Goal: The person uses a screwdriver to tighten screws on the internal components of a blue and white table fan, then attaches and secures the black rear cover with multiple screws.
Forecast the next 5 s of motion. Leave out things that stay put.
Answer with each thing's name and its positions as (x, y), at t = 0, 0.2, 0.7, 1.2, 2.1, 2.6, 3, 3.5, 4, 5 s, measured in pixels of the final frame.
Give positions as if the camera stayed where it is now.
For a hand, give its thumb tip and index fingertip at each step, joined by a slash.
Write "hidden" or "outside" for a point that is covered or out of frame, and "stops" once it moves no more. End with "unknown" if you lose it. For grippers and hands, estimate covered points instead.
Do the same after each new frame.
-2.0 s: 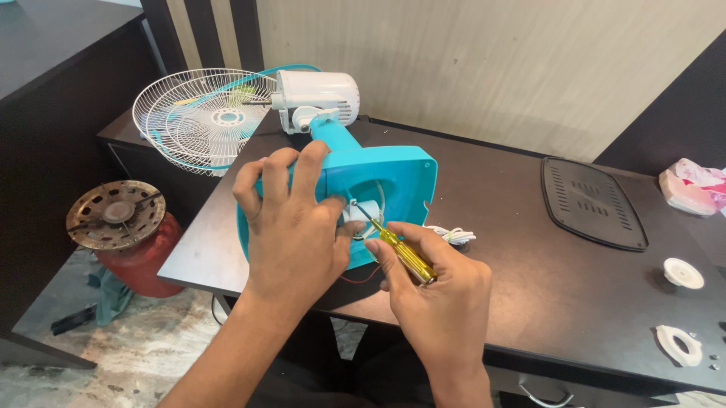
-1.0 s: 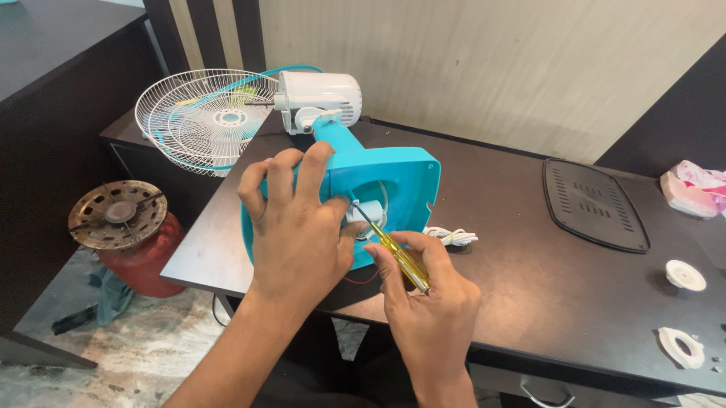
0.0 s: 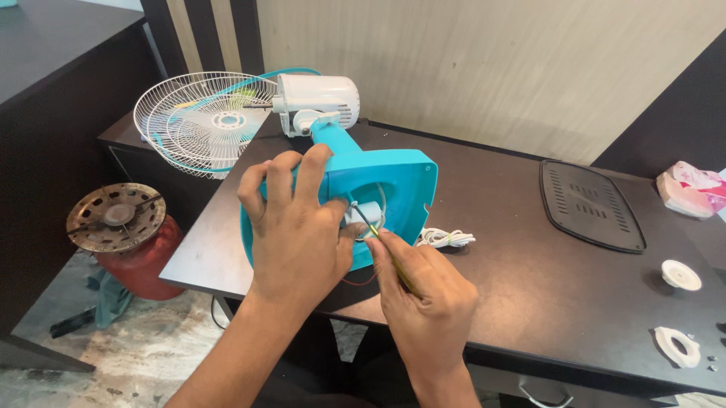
right hand: (370, 245)/(382, 230) (371, 245)/(384, 231) (368, 251)/(384, 234) (373, 242)/(388, 234) (368, 236)/(383, 230) (369, 237)/(380, 228) (361, 241)/(376, 225) (368, 229)/(380, 221) (366, 234)/(375, 228) (365, 242)/(376, 221)

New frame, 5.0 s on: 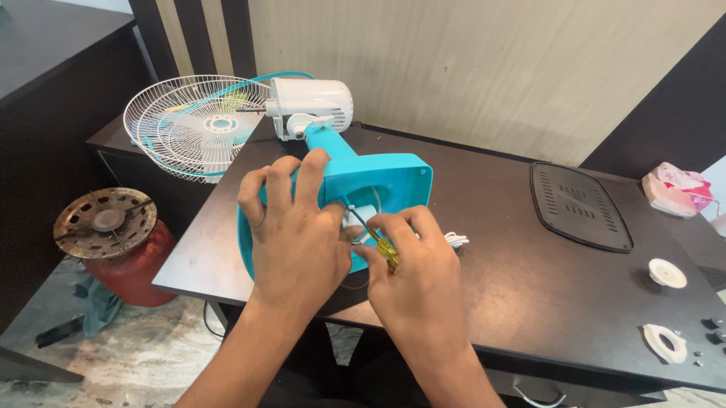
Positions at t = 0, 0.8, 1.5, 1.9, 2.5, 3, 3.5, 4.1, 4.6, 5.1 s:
yellow-handled screwdriver: (381, 244) (375, 242) (382, 249) (387, 250) (386, 253) (380, 233) (380, 250) (387, 251) (377, 244) (396, 252)
left hand: (355, 229)/(331, 218) (344, 230)/(332, 220) (346, 219)/(347, 209) (344, 215)/(348, 204) (353, 220)/(348, 209) (352, 214)/(354, 203) (343, 221)/(351, 206) (347, 217)/(353, 203) (351, 215)/(353, 204) (354, 217)/(351, 207)
right hand: (360, 244)/(371, 223) (361, 240)/(367, 228) (367, 240)/(368, 236) (371, 253)/(378, 232) (367, 252)/(375, 237) (387, 229)/(375, 237) (367, 250)/(372, 233) (371, 249)/(378, 233) (369, 249)/(375, 233) (372, 242)/(377, 234)

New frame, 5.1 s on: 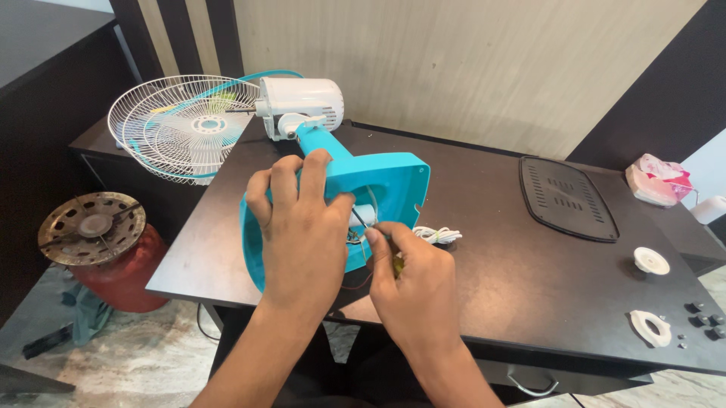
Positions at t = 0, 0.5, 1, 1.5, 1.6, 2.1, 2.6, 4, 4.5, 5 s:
left hand: (346, 214)/(344, 204) (347, 215)/(344, 206) (343, 218)/(341, 205) (330, 244)/(331, 223) (336, 235)/(331, 226) (330, 239)/(331, 230) (339, 234)/(331, 226) (332, 233)/(329, 227) stops

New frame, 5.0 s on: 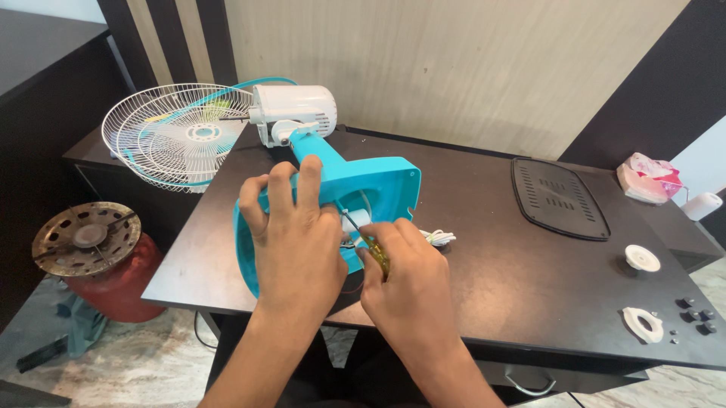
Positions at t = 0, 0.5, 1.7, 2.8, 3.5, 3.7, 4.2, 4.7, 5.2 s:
yellow-handled screwdriver: (373, 247) (373, 248) (431, 255) (448, 252) (466, 269) (468, 272) (485, 261) (475, 220) (446, 232)
bundled white power cord: (437, 238) (437, 238) (437, 238) (424, 243) (433, 242) (446, 234) (466, 220) (447, 195) (431, 224)
left hand: (324, 243)/(322, 230) (322, 243)/(320, 231) (338, 230)/(326, 226) (305, 296)/(235, 227) (333, 324)/(226, 233) (337, 316)/(225, 233) (395, 324)/(358, 287) (377, 270)/(373, 259) (370, 265)/(369, 257)
right hand: (357, 253)/(362, 232) (352, 251)/(360, 225) (424, 257)/(418, 248) (428, 247)/(435, 233) (433, 254)/(439, 247) (439, 248)/(457, 236) (455, 235)/(479, 229) (449, 202)/(458, 200) (422, 218)/(428, 214)

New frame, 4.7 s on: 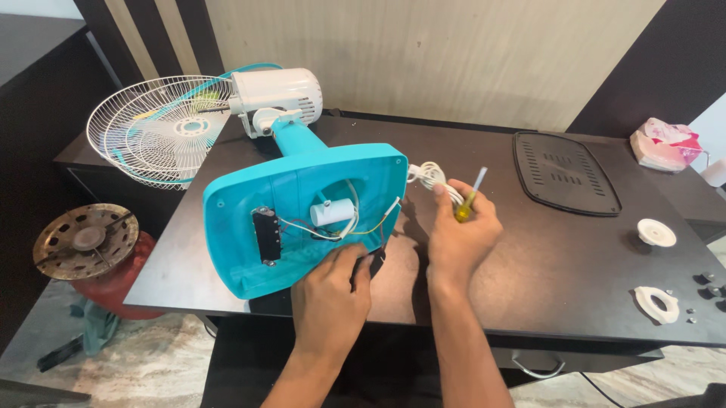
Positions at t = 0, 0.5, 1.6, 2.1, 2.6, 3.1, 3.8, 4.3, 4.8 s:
yellow-handled screwdriver: (467, 203) (438, 217) (499, 198) (510, 189) (508, 191) (492, 194) (689, 195) (463, 231) (473, 271)
black vented base cover: (565, 173) (565, 173) (565, 173) (555, 184) (552, 184) (526, 180) (556, 100) (454, 106) (269, 251)
bundled white power cord: (433, 179) (420, 210) (423, 215) (423, 215) (423, 215) (423, 215) (423, 215) hidden hidden
left hand: (365, 262)/(360, 250) (356, 257)/(355, 249) (366, 247)/(362, 242) (385, 250)/(369, 221) (398, 257)/(375, 221) (400, 263)/(379, 240) (262, 174)/(254, 159) (377, 231)/(333, 154) (117, 231)/(67, 189)
right hand: (439, 186)/(449, 183) (412, 204)/(419, 199) (482, 185)/(488, 196) (502, 193)/(518, 194) (497, 195)/(510, 194) (497, 195)/(509, 199) (681, 171)/(641, 167) (496, 188)/(459, 214) (454, 208)/(443, 203)

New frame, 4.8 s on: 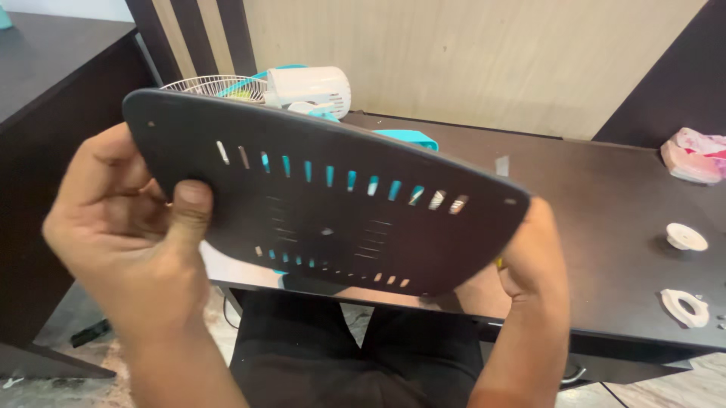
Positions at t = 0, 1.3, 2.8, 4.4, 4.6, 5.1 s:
yellow-handled screwdriver: (500, 261) (460, 206) (477, 206) (723, 330) (608, 274) (423, 229)
blue and white table fan: (324, 117) (324, 117) (362, 136) (337, 137) stops
black vented base cover: (327, 202) (359, 208) (357, 201) (347, 204) (350, 206) (353, 206)
small black rubber foot with screw: hidden hidden hidden outside (587, 250) (389, 219)
left hand: (210, 174)/(168, 143) (306, 213)/(265, 191) (294, 208)/(256, 191) (287, 209)/(242, 184) (292, 207)/(258, 171) (296, 196)/(264, 158)
right hand: (484, 199)/(473, 195) (436, 202)/(432, 206) (448, 194)/(449, 196) outside (610, 257)/(594, 250) (397, 220)/(383, 214)

